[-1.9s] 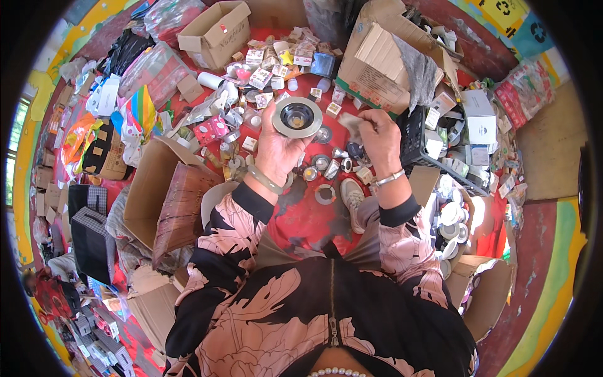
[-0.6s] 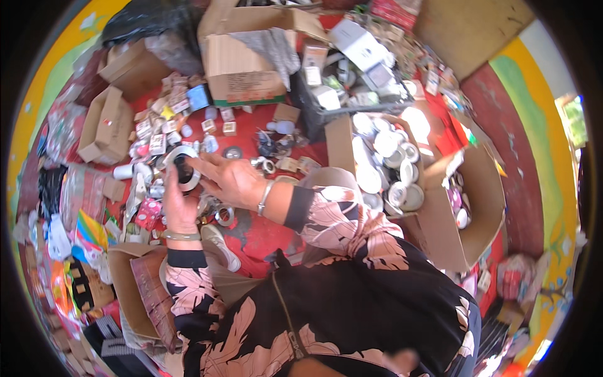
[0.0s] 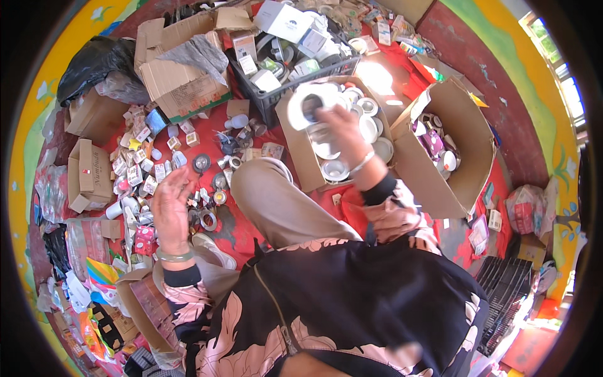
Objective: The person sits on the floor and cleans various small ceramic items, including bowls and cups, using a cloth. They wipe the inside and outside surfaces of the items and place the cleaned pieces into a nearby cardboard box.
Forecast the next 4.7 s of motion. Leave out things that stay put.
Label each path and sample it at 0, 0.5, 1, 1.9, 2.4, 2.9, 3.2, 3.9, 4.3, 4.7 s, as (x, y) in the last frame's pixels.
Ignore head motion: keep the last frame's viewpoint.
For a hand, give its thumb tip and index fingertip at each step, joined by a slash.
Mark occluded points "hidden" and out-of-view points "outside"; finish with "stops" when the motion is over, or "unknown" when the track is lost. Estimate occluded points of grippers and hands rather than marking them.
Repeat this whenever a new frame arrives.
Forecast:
silver-rimmed downlight with dark centre: (311, 107) (342, 165) (340, 164) (340, 163) (343, 157) (334, 164) (333, 165) (333, 171) hidden hidden
small grey cleaning cloth: (318, 133) (354, 180) hidden hidden hidden hidden hidden hidden (229, 143) (254, 126)
left hand: (162, 190)/(173, 171) (166, 211)/(173, 206) (168, 212)/(174, 208) (169, 212)/(175, 208) (169, 212)/(175, 208) (169, 213)/(175, 208) (169, 213)/(175, 208) (131, 218)/(139, 215) (239, 200)/(234, 197) (249, 205)/(248, 196)
right hand: (318, 115)/(316, 119) (349, 164)/(347, 166) (342, 162)/(348, 152) (331, 160)/(341, 134) (337, 166)/(348, 146) (342, 175)/(329, 159) (344, 177)/(328, 162) (275, 114)/(275, 109) (229, 115)/(221, 121) (254, 96)/(242, 107)

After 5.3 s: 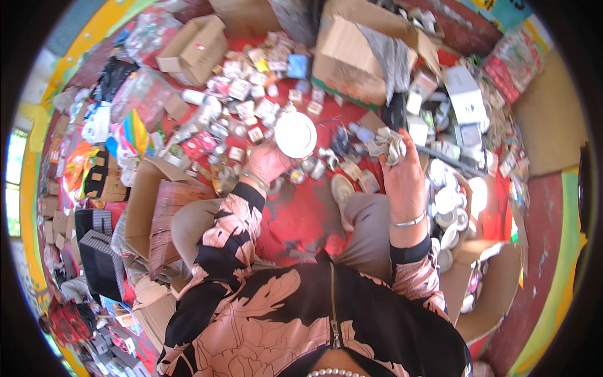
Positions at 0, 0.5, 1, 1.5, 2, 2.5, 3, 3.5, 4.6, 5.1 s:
white downlight with black back and orange clips: (295, 135) (243, 117) (247, 108) (266, 116) (261, 119) (253, 122) (267, 130) (260, 140) (233, 118) (252, 123)
small grey cleaning cloth: (387, 146) (296, 96) (235, 133) (252, 128) (243, 150) (249, 150) (270, 119) (247, 139) (294, 115) (260, 138)
left hand: (278, 136)/(295, 125) (228, 106)/(248, 93) (239, 110)/(254, 99) (280, 129)/(274, 114) (252, 116)/(267, 110) (240, 114)/(256, 105) (252, 114)/(271, 108) (258, 120)/(272, 113) (226, 112)/(240, 100) (237, 114)/(253, 104)
right hand: (405, 152)/(400, 132) (299, 105)/(301, 83) (250, 137)/(237, 125) (262, 140)/(255, 131) (259, 150)/(251, 145) (264, 148)/(256, 143) (281, 125)/(276, 115) (263, 141)/(255, 136) (297, 124)/(292, 112) (268, 148)/(262, 139)

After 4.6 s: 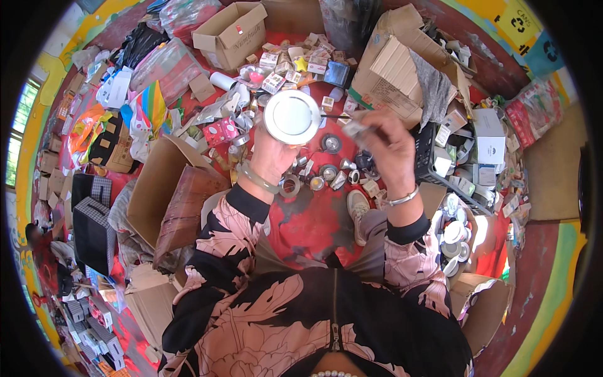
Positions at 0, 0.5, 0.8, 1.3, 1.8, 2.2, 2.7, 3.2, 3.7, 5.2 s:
white downlight with black back and orange clips: (292, 117) (309, 127) (310, 127) (317, 118) (324, 125) (325, 126) (333, 123) (333, 116) (342, 122) (328, 117)
small grey cleaning cloth: (357, 130) (318, 145) (356, 135) (394, 122) (386, 141) (349, 119) (349, 129) (355, 112) (361, 122) (336, 136)
left hand: (281, 108)/(297, 99) (292, 113)/(309, 106) (307, 118)/(312, 104) (320, 124)/(308, 102) (319, 121)/(314, 114) (334, 132)/(321, 123) (335, 131)/(326, 121) (326, 120)/(318, 115) (340, 133)/(330, 116) (308, 112)/(315, 115)
right hand: (357, 140)/(358, 128) (323, 156)/(320, 146) (374, 136)/(369, 126) (413, 113)/(402, 109) (398, 124)/(394, 123) (351, 130)/(354, 125) (351, 126)/(346, 115) (350, 126)/(350, 120) (360, 126)/(363, 125) (343, 128)/(344, 121)

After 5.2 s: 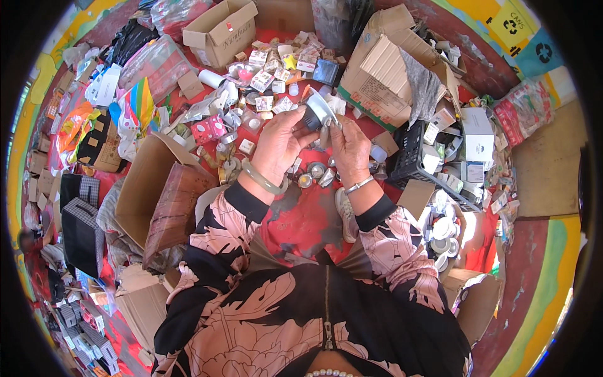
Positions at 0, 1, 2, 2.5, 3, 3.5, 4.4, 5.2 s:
white downlight with black back and orange clips: (318, 113) (318, 119) (320, 136) (316, 123) (311, 121) (295, 114) (322, 130) (324, 130)
small grey cleaning cloth: (326, 133) (380, 119) (341, 155) (302, 181) (339, 110) (321, 108) (344, 118) (351, 151)
left hand: (298, 108)/(304, 112) (310, 119)/(315, 98) (331, 147)/(323, 117) (308, 114)/(305, 102) (296, 103)/(307, 103) (280, 99)/(289, 96) (328, 122)/(322, 112) (312, 111)/(316, 108)
right hand: (333, 125)/(334, 117) (401, 111)/(387, 107) (343, 143)/(342, 146) (308, 170)/(295, 155) (334, 128)/(329, 109) (313, 146)/(311, 124) (339, 119)/(334, 111) (346, 126)/(340, 132)

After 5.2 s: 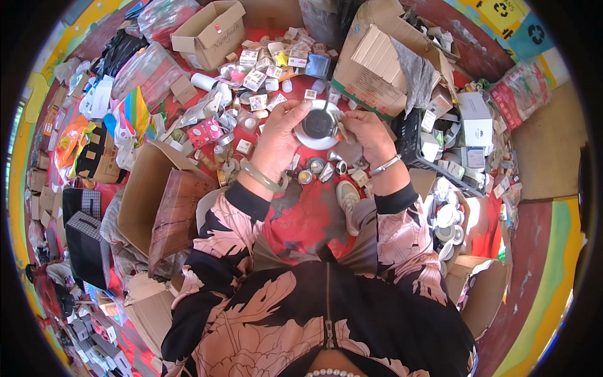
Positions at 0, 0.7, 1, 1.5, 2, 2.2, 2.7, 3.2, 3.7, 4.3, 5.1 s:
white downlight with black back and orange clips: (318, 125) (315, 121) (327, 129) (318, 118) (320, 118) (321, 119) (316, 115) (299, 108) (301, 116) (330, 127) (306, 123)
small grey cleaning cloth: (348, 144) (335, 102) (350, 112) (336, 132) (338, 140) (343, 142) (335, 136) (307, 133) (310, 121) (383, 102) (294, 112)
left hand: (305, 107)/(309, 104) (303, 108)/(313, 104) (313, 116)/(322, 109) (309, 111)/(313, 103) (317, 115)/(316, 103) (316, 116)/(314, 103) (306, 110)/(306, 100) (283, 103)/(287, 99) (294, 107)/(308, 99) (313, 119)/(318, 108) (292, 117)/(297, 103)
right hand: (340, 120)/(335, 126) (337, 114)/(330, 103) (363, 103)/(351, 102) (340, 110)/(342, 107) (343, 116)/(339, 121) (342, 115)/(341, 122) (334, 113)/(332, 117) (311, 135)/(312, 132) (323, 123)/(321, 98) (396, 95)/(399, 88) (315, 130)/(300, 108)

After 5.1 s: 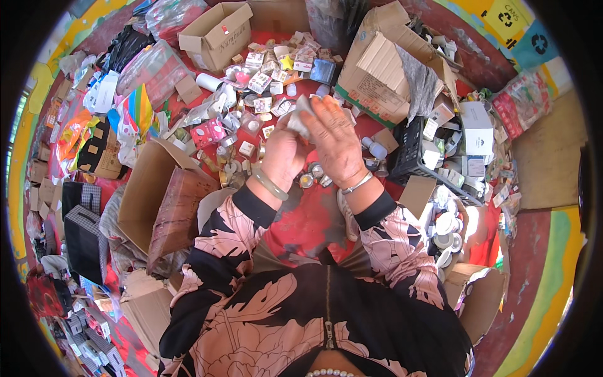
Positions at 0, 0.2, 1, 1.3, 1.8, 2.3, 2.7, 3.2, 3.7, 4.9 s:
white downlight with black back and orange clips: (311, 127) (316, 116) (307, 109) (326, 119) (322, 111) (334, 155) (324, 118) (339, 149) (325, 124) (320, 121)
small grey cleaning cloth: (301, 116) (360, 99) (312, 127) (348, 98) (363, 121) (354, 146) (352, 125) (358, 135) (350, 144) (339, 124)
left hand: (298, 121)/(303, 107) (301, 123)/(300, 108) (289, 115)/(293, 104) (303, 117)/(308, 103) (300, 111)/(301, 97) (323, 140)/(328, 134) (330, 136)/(312, 101) (336, 178)/(337, 125) (325, 155)/(318, 101) (327, 135)/(314, 102)
right hand: (320, 134)/(307, 112) (362, 112)/(363, 95) (318, 140)/(312, 129) (351, 119)/(347, 109) (364, 123)/(359, 116) (353, 147)/(347, 136) (347, 125)/(347, 121) (350, 134)/(353, 128) (346, 137)/(351, 136) (336, 129)/(346, 108)

